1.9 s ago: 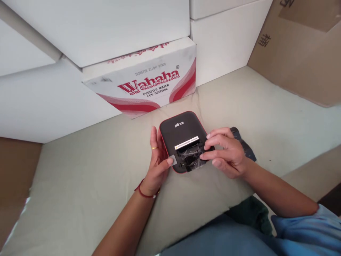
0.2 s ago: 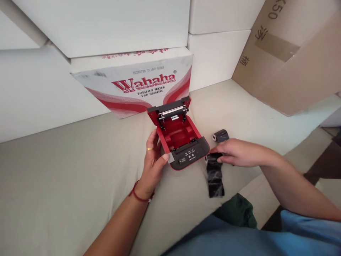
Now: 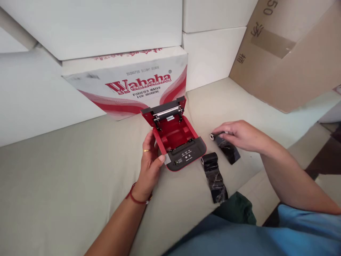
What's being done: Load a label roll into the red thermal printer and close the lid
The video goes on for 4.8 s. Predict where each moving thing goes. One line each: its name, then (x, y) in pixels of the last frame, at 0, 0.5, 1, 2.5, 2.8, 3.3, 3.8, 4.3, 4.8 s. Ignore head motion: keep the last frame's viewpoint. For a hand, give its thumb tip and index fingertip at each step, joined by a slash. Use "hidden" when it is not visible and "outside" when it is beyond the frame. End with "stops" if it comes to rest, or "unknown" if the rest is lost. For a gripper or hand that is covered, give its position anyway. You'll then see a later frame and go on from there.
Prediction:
red and black thermal printer: (176, 139) (176, 139) (174, 137) (181, 139) (183, 138) (183, 138) (182, 137) (175, 139) (174, 139)
black marbled label roll: (224, 143) (241, 148) (175, 141) (184, 153) (184, 153) (184, 153) (184, 153) (184, 153) (176, 144)
left hand: (163, 156)/(154, 131) (164, 156)/(154, 132) (178, 171)/(181, 158) (173, 175)/(176, 158) (155, 163)/(167, 147) (165, 158)/(149, 132) (167, 159)/(146, 130) (153, 149)/(151, 135) (157, 146)/(158, 140)
right hand: (219, 137)/(209, 137) (241, 150)/(232, 147) (179, 136)/(171, 131) (201, 134)/(189, 139) (201, 135)/(190, 138) (198, 158)/(188, 151) (206, 164)/(196, 157) (184, 131)/(183, 140) (177, 132)/(175, 134)

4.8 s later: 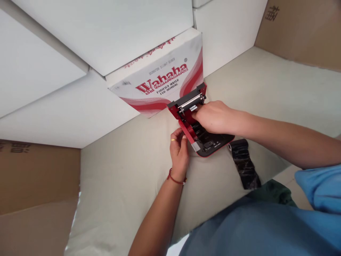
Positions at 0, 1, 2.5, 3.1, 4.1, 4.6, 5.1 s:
black marbled label roll: (244, 161) (244, 161) (203, 135) (202, 131) (210, 138) (212, 131) (212, 131)
black marbled label roll: (201, 131) (244, 127) (253, 149) stops
left hand: (184, 134)/(183, 129) (184, 134)/(183, 131) (191, 150)/(189, 138) (214, 155)/(219, 146) (221, 157)/(232, 145) (186, 137)/(196, 127) (196, 142)/(175, 115)
right hand: (201, 119)/(198, 122) (243, 117)/(235, 116) (198, 120)/(196, 123) (199, 127)/(197, 131) (220, 121)/(209, 123) (222, 126)/(212, 127) (239, 138)/(223, 144)

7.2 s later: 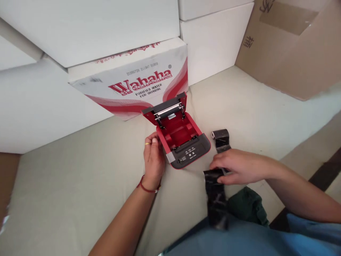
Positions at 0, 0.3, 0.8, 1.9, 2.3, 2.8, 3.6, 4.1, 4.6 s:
black marbled label roll: (215, 188) (208, 182) stops
black marbled label roll: (222, 140) (225, 146) hidden (180, 140) (178, 138) (180, 137) (187, 148) (188, 144) (188, 144)
left hand: (154, 137)/(160, 135) (156, 137)/(159, 135) (155, 142)/(157, 136) (189, 165)/(199, 159) (192, 163)/(190, 147) (192, 164)/(202, 157) (192, 166)/(201, 160) (158, 158)/(174, 142) (161, 153)/(161, 136)
right hand: (220, 180)/(212, 177) (219, 140)/(214, 138) unknown

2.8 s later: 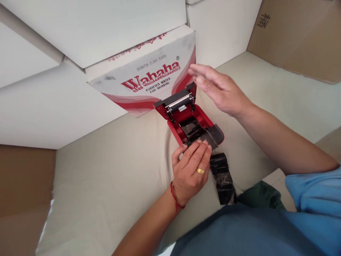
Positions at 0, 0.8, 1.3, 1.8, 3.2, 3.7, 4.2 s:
red and black thermal printer: (190, 122) (193, 127) (194, 127) (195, 128) (190, 127) stops
black marbled label roll: (192, 129) (200, 140) (201, 136) (201, 136) (193, 132) (192, 131) (232, 120)
left hand: (206, 156)/(216, 148) (205, 158)/(215, 152) (173, 150)/(186, 135) (175, 145)/(174, 128) (186, 147)/(170, 122) stops
right hand: (193, 75)/(184, 72) (214, 128)/(201, 120) (212, 127)/(203, 125) (213, 129)/(204, 124) (196, 121)/(195, 127) (194, 122)/(190, 125) (236, 112)/(224, 110)

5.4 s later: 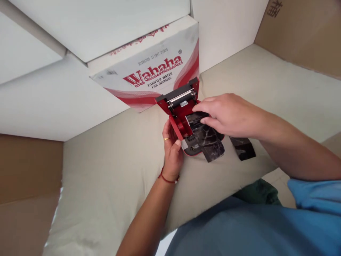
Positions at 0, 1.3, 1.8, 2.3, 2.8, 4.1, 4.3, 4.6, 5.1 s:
red and black thermal printer: (186, 123) (186, 123) (188, 122) (190, 120) (197, 120) (198, 122) (197, 122) (193, 122) (190, 124)
black marbled label roll: (202, 131) (194, 130) (192, 130) (196, 131) (200, 135) (204, 138) (204, 138) (204, 138) (195, 132)
left hand: (179, 141)/(171, 119) (199, 158)/(192, 143) (204, 156)/(203, 139) (208, 153)/(213, 142) (204, 154)/(213, 145) (183, 143)/(162, 116) (183, 142)/(166, 117) (183, 143)/(171, 118) (183, 144)/(172, 121)
right hand: (204, 119)/(193, 116) (195, 118)/(189, 117) (191, 119)/(190, 121) (208, 69)/(203, 65) (210, 99)/(194, 97) (228, 143)/(215, 143) (227, 143)/(215, 143) (224, 148)/(214, 146) (195, 120)/(193, 125)

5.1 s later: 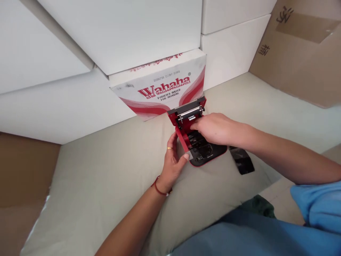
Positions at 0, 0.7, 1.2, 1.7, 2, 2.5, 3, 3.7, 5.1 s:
black marbled label roll: (198, 143) (260, 152) (226, 178) (226, 181) stops
black marbled label roll: (241, 159) (241, 159) (241, 159) (239, 149) (234, 144) (195, 137) (198, 137) (207, 144) (208, 149)
left hand: (188, 154)/(177, 131) (187, 153)/(178, 132) (186, 152)/(178, 133) (184, 153)/(177, 134) (179, 159)/(172, 142) (204, 169)/(208, 155) (213, 172)/(217, 158) (213, 176)/(221, 158) (190, 152)/(175, 127)
right hand: (199, 132)/(196, 137) (246, 144)/(240, 135) (227, 161)/(221, 159) (240, 144)/(232, 140) (236, 146)/(221, 140) (196, 132)/(188, 131) (213, 89)/(207, 91) (219, 135)/(206, 134) (225, 157)/(215, 155)

